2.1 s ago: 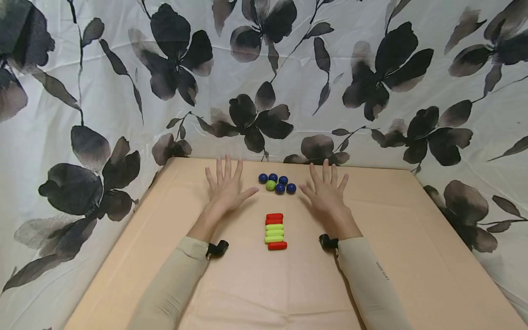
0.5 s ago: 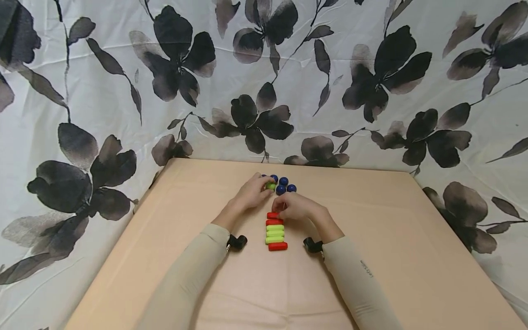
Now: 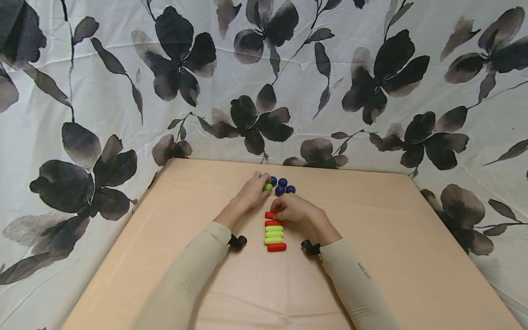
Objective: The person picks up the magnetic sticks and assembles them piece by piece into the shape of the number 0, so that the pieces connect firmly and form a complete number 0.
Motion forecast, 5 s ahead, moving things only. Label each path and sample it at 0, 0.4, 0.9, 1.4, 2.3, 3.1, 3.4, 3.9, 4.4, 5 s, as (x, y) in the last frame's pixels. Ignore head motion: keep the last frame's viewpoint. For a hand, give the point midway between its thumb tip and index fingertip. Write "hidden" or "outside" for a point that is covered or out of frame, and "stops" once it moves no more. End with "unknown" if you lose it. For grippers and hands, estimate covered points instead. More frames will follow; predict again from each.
green magnetic ball: (268, 187) (263, 193) (260, 197) (260, 197) (259, 193) stops
red magnetic stick: (273, 215) (275, 209) (273, 198) stops
red magnetic stick: (273, 223) (273, 223) (273, 223) (273, 223) (273, 223) (273, 223) (273, 223) (273, 223) (275, 219) (258, 202)
blue magnetic ball: (282, 182) (282, 182) (282, 182) (283, 179) (285, 174) (287, 167) stops
left hand: (269, 188) (265, 194) (262, 200) (262, 200) (260, 195) (261, 194) (261, 193) (264, 193) (274, 220) (259, 202)
right hand: (272, 218) (273, 211) (272, 200) (273, 192) (278, 192) stops

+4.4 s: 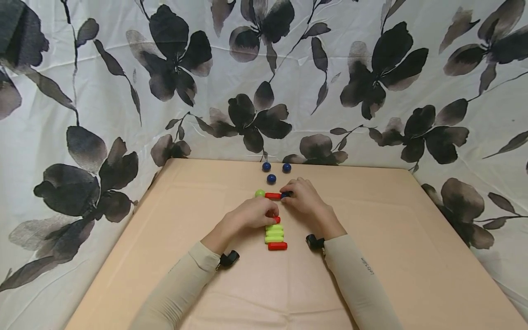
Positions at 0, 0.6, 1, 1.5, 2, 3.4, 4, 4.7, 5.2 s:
red magnetic stick: (276, 220) (258, 204) stops
lime green magnetic stick: (275, 227) (275, 227) (275, 227) (275, 227) (275, 227) (273, 219) (286, 208) stops
left hand: (275, 222) (258, 204) (259, 204) (257, 191) stops
right hand: (280, 196) (279, 195) (279, 195) (279, 194) (278, 191) (270, 222) (277, 206) (283, 207) (282, 203)

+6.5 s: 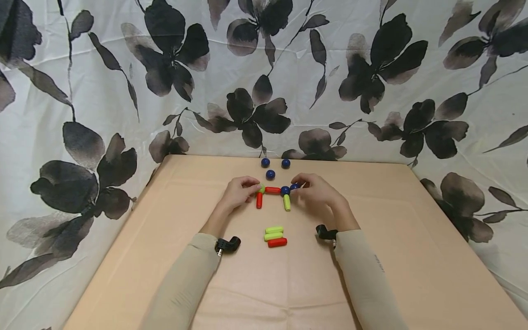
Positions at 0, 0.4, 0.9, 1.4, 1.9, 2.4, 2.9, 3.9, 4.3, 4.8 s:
blue magnetic ball: (295, 186) (293, 208) (290, 214) (290, 212) (292, 211) stops
right hand: (291, 189) (287, 207) (284, 215) (283, 212) (283, 207) (284, 211) (282, 205) (287, 165) (284, 160) (282, 163)

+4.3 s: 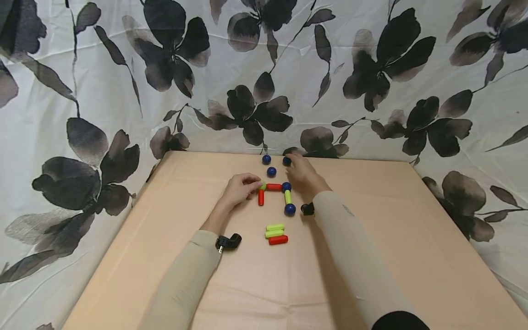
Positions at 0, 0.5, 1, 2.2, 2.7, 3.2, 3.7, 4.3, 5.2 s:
blue magnetic ball: (286, 161) (287, 165) (291, 160) (267, 215) (266, 212) stops
right hand: (285, 160) (283, 163) (286, 161) (260, 215) (257, 213) (257, 213) (258, 212) (256, 212) (281, 186)

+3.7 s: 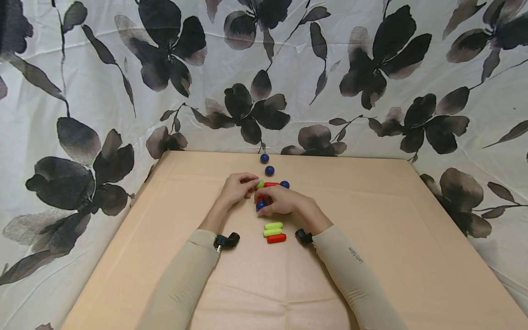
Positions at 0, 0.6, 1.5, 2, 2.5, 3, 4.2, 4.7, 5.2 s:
lime green magnetic stick: (273, 225) (273, 225) (273, 225) (273, 225) (273, 220) (272, 214) (259, 220) stops
left hand: (257, 180) (257, 180) (255, 178) (279, 211) (273, 221) (273, 218) (261, 228) (262, 227) (260, 198)
right hand: (254, 210) (253, 209) (278, 184) stops

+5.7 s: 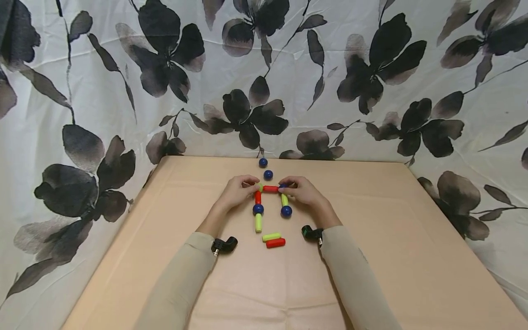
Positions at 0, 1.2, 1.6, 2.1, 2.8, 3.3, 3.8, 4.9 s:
lime green magnetic stick: (271, 237) (268, 232) (266, 225) (280, 218) (288, 217) (290, 227) stops
right hand: (277, 188) (267, 234) (265, 227) (272, 218) (282, 219) (283, 229) (285, 228) (280, 207)

